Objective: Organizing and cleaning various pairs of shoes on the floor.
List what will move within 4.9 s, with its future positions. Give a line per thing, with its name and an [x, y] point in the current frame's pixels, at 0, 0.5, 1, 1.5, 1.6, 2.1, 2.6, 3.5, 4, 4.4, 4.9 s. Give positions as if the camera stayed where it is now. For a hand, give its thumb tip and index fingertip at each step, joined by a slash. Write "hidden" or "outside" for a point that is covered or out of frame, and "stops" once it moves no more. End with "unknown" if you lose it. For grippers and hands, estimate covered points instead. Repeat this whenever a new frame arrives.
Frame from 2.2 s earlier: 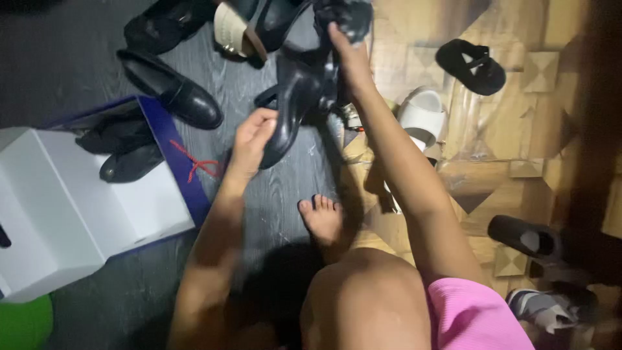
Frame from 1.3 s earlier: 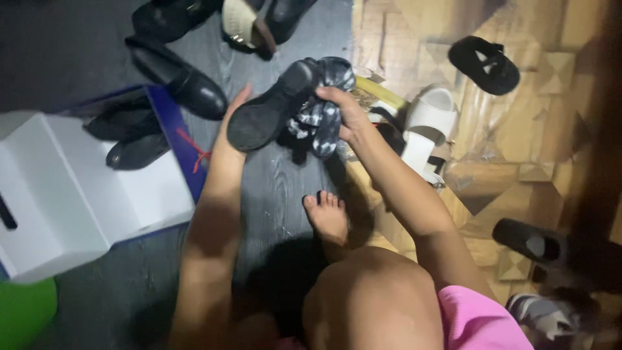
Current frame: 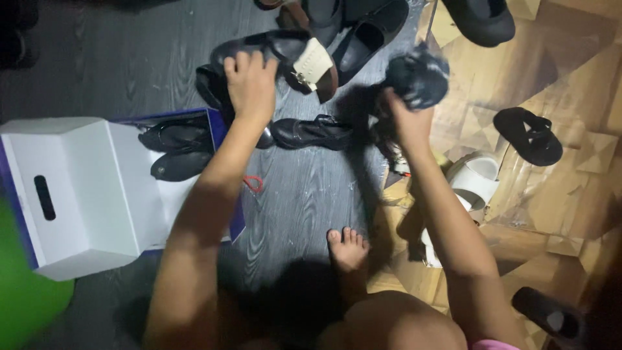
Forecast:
black and white patterned cloth: [416, 83] [368, 90] [363, 124] [354, 130] [355, 133] [350, 127] [337, 115] [300, 163] [260, 161] [256, 161] [281, 180]
black strapped leather shoe: [262, 51] [296, 131] [299, 134] [302, 125] [305, 128] [285, 135] [157, 210] [165, 165] [166, 166] [166, 166] hidden
black strapped leather shoe: [313, 133] [313, 133] [313, 133] [313, 133] [313, 133] [300, 177] [175, 227] [180, 185] [193, 177] [193, 177] hidden
blue BOOM! LUCENA shoebox: [126, 190] [126, 190] [126, 190] [126, 190] [126, 190] [126, 190] [126, 190] [126, 190] [162, 124] [125, 131] [186, 121]
left hand: [268, 70]/[268, 63] [285, 122]/[279, 119] [299, 173]/[304, 170] [293, 157]/[293, 139] [301, 145]/[308, 124] [286, 152]/[285, 151] [161, 216]/[162, 207] [161, 145]/[155, 147] [95, 179]/[45, 170] [83, 204]/[32, 224] [202, 199]/[169, 197]
right hand: [393, 90]/[404, 77] [347, 97]/[355, 88] [362, 141]/[368, 122] [356, 143]/[357, 126] [357, 141]/[360, 126] [345, 137]/[345, 116] [342, 124]/[348, 111] [298, 170]/[305, 142] [293, 155]/[282, 113] [272, 160]/[269, 103] [234, 104]/[233, 102]

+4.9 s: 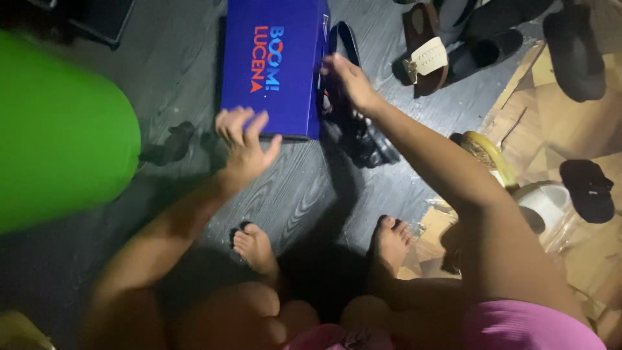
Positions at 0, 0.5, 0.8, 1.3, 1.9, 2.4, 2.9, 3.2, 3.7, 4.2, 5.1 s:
blue BOOM! LUCENA shoebox: [272, 66] [270, 63] [268, 58] [272, 55] [268, 49] [266, 56] [261, 65] [249, 62] [252, 65] [251, 72] outside
left hand: [278, 135]/[262, 116] [289, 113]/[263, 74] [309, 104]/[284, 51] [314, 85]/[319, 58] [321, 67]/[315, 55] [318, 70]/[313, 59] [319, 71]/[318, 65] [316, 71]/[316, 70] [292, 117]/[283, 68] [202, 94]/[197, 103] [200, 38]/[170, 17]
right hand: [334, 62]/[325, 63] [326, 69]/[306, 78] [322, 56]/[309, 62] [321, 60]/[314, 59] [326, 56]/[312, 58] [321, 58]/[301, 63] [309, 84]/[310, 80] [297, 93]/[299, 75] [342, 56]/[324, 64] [286, 89]/[289, 107] [267, 40]/[264, 24]

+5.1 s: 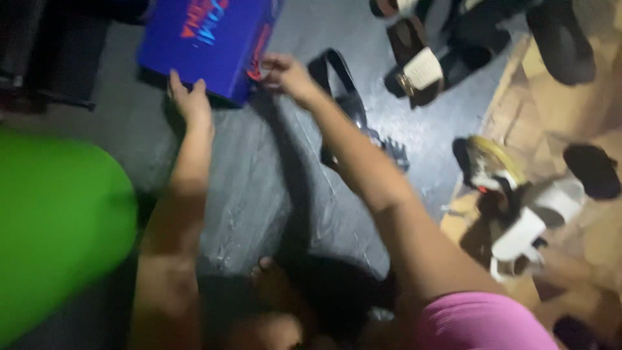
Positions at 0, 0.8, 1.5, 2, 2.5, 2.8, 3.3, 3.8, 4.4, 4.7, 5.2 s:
black and white patterned cloth: [381, 151] [375, 166] [395, 26] [395, 86] [437, 70] [415, 52] [443, 76] [368, 138] [263, 132] [167, 47] [183, 60]
blue BOOM! LUCENA shoebox: [209, 41] [211, 24] stops
brown sandal with cream strap: [416, 63] [416, 63] [326, 10] [345, 62] [304, 84] [339, 75] [315, 41] [292, 21] [59, 108] [22, 54] [23, 32]
brown sandal with cream strap: [391, 6] [391, 6] outside [364, 127] [353, 95] [379, 94] [368, 39] [346, 37] [117, 96] [74, 32] outside
left hand: [202, 80]/[170, 66] [375, 99]/[365, 60] [329, 35]/outside [353, 91]/[329, 58] [333, 90]/[327, 93] [363, 92]/[362, 86] [338, 39]/[331, 29] [302, 38]/[301, 17] [93, 117]/[94, 86] [36, 40]/[24, 11] outside
right hand: [268, 72]/[263, 57] [349, 158]/[340, 139] [375, 21]/outside [403, 92]/[399, 81] [420, 94]/[436, 67] [382, 85]/[388, 60] [404, 115]/[396, 92] [356, 155]/[350, 131] [286, 127]/[268, 99] [212, 73]/[190, 35] [219, 92]/[201, 57]

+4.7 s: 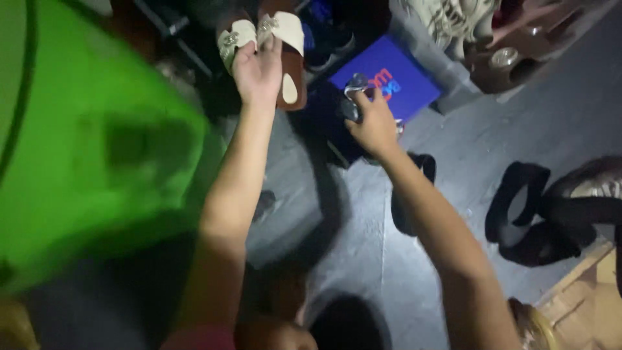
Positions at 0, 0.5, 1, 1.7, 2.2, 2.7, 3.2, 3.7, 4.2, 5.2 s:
black and white patterned cloth: [356, 99] [344, 118] [370, 150] [580, 244] [579, 266] [572, 254] [583, 242] [442, 264] [474, 249] [525, 243]
brown sandal with cream strap: [238, 47] [248, 36] [257, 25] hidden hidden hidden hidden hidden hidden hidden
brown sandal with cream strap: [284, 53] [263, 15] [282, 6] hidden hidden hidden hidden hidden hidden hidden
dark gray ballet flat: [515, 199] [515, 199] [515, 199] [515, 199] [515, 199] [513, 170] [488, 180] [456, 185] [454, 193] [474, 154]
dark gray ballet flat: outside outside outside outside outside outside outside [510, 239] [486, 244] [525, 199]
matte black loafer: [544, 243] [544, 243] [544, 243] [544, 243] [567, 225] [539, 217] stops
left hand: [251, 43]/[257, 25] outside [343, 70]/[348, 63] [492, 227]/[492, 229] [508, 240]/[521, 233] [469, 194]/[499, 178] [455, 211]/[475, 194] [451, 214]/[456, 194] [448, 266]/[441, 227] [437, 171]/[449, 172]
right hand: [349, 124]/[352, 94] [334, 137]/[338, 108] [365, 159]/[360, 136] [577, 244]/[609, 249] [582, 259]/[594, 260] [569, 251]/[593, 257] [580, 243]/[607, 239] [435, 256]/[442, 235] [471, 252]/[482, 224] [534, 238]/[546, 232]

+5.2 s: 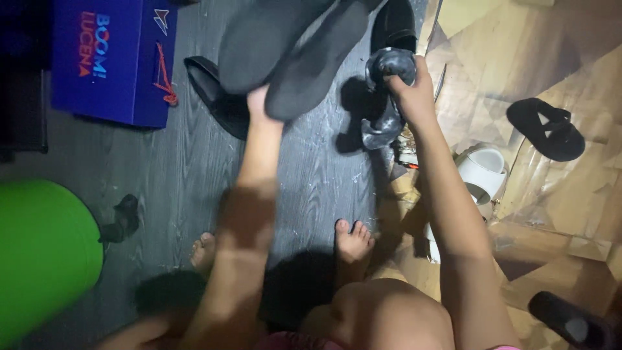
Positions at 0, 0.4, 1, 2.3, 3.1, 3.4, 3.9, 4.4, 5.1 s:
black and white patterned cloth: [387, 87] [391, 87] [398, 87] [391, 44] [362, 48] [336, 63] [317, 100] [325, 124] [323, 111]
dark gray ballet flat: [264, 41] [279, 83] [280, 91] stops
dark gray ballet flat: [319, 60] [307, 106] [323, 101] [301, 51] [318, 83] [277, 66] [271, 65] [297, 63] [260, 81]
left hand: [273, 76]/[286, 66] [271, 92]/[275, 91] [323, 148]/[313, 123] [268, 74]/[285, 73] [310, 106]/[313, 93] [308, 95]/[244, 9] [255, 62]/[273, 25] [274, 46]/[305, 33] [269, 84]/[265, 33]
right hand: [389, 77]/[400, 59] [390, 77]/[404, 62] [402, 78]/[406, 63] [394, 55]/[405, 43] [354, 108]/[364, 56] [324, 106]/[335, 65] [323, 165]/[315, 120] [284, 149]/[293, 104] [323, 127]/[323, 97]

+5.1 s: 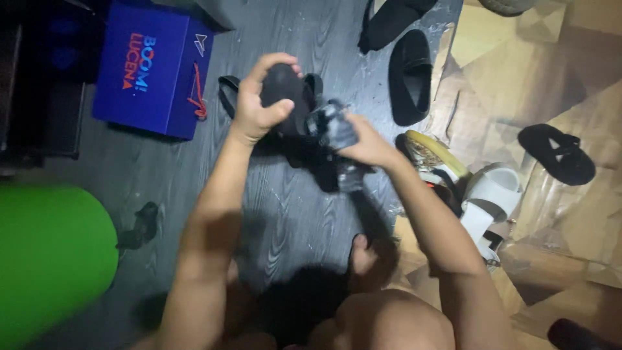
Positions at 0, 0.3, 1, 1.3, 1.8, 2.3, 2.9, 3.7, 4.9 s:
black and white patterned cloth: [335, 134] [370, 89] [329, 130] [317, 148] [330, 107] [354, 133] [358, 90] [335, 81] [325, 80]
dark gray ballet flat: [309, 102] [309, 102] [309, 102] [309, 102] [309, 102] [309, 102] [302, 106] [290, 84] [300, 76]
dark gray ballet flat: [287, 99] [280, 90] [308, 93] [305, 87] [257, 62] [336, 107] stops
left hand: [291, 105]/[291, 63] [271, 85]/[264, 35] [288, 94]/[314, 60] [281, 91]/[315, 52] [276, 62]/[264, 19] [318, 69]/[319, 52] [300, 127]/[302, 124] [263, 103]/[278, 96] [274, 76]/[306, 75]
right hand: [335, 149]/[336, 122] [367, 119]/[381, 85] [311, 157]/[321, 129] [336, 128]/[337, 114] [348, 124]/[335, 114] [354, 130]/[364, 107] [326, 125]/[335, 95] [357, 51]/[323, 46] [324, 133]/[317, 100]

